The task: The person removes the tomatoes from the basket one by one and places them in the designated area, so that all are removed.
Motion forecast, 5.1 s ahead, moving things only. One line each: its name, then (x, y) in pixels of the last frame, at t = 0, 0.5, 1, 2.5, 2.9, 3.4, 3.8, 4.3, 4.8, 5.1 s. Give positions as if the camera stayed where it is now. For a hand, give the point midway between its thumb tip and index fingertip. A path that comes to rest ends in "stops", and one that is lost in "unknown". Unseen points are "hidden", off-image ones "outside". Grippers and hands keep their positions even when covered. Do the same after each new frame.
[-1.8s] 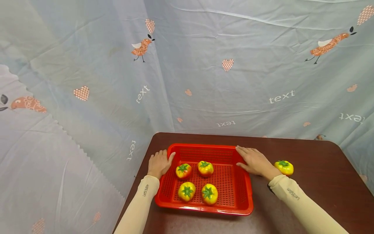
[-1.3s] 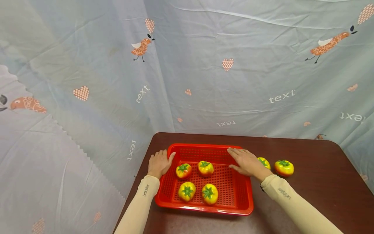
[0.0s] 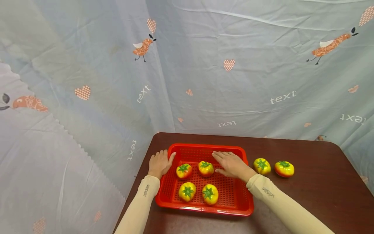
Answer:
yellow-red tomato: (206, 169) (206, 169) (206, 169) (204, 167) (206, 161) (210, 156) (214, 153) (220, 149) (226, 149) (232, 147)

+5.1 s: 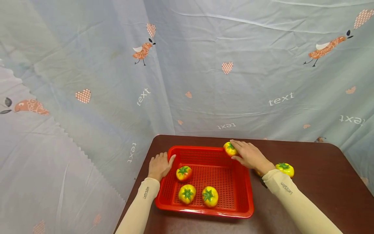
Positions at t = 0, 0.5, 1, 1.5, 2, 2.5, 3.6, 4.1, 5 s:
yellow-red tomato: (231, 149) (238, 148) (248, 146) (259, 146) (277, 146) (285, 147) (308, 160) (310, 166) (310, 170)
right hand: (223, 149) (231, 148) (239, 146) (251, 146) (268, 147) (276, 148) (300, 159) (302, 165) (302, 170)

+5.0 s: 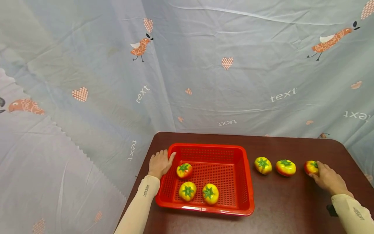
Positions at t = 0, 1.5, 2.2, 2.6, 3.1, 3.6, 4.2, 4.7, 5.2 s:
right hand: (304, 167) (305, 168) (303, 164) (294, 156) (282, 150) (275, 149) (262, 150) (253, 152) (242, 156)

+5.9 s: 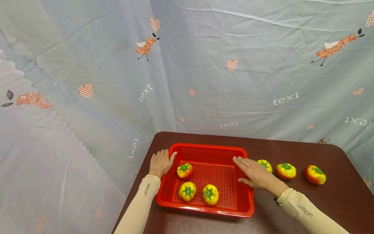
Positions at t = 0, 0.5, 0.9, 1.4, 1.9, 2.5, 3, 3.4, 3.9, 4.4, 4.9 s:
yellow-red tomato: (210, 194) (210, 194) (210, 194) (210, 194) (210, 194) (210, 194) (209, 196) (209, 195) (215, 184) (221, 173) (226, 167)
right hand: (228, 169) (223, 174) (221, 178) (217, 184) (214, 190) (209, 191) (203, 193) (202, 192) (209, 182) (214, 173) (220, 166)

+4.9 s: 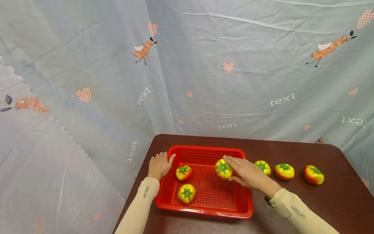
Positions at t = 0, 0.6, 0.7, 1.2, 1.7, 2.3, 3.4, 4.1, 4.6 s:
yellow-red tomato: (224, 168) (243, 160) (247, 160) (259, 166) (260, 171) (261, 185) (261, 192) stops
right hand: (219, 168) (238, 160) (242, 160) (253, 166) (254, 172) (255, 185) (253, 191) stops

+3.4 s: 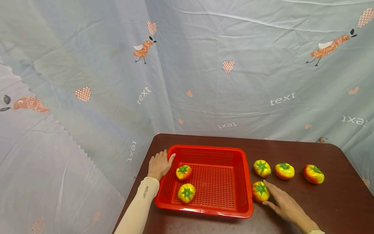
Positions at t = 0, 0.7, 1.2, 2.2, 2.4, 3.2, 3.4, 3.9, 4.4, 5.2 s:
right hand: (253, 191) (255, 191) (254, 191) (249, 174) (242, 169) (218, 164) (213, 165) (201, 172) (195, 177) (190, 185)

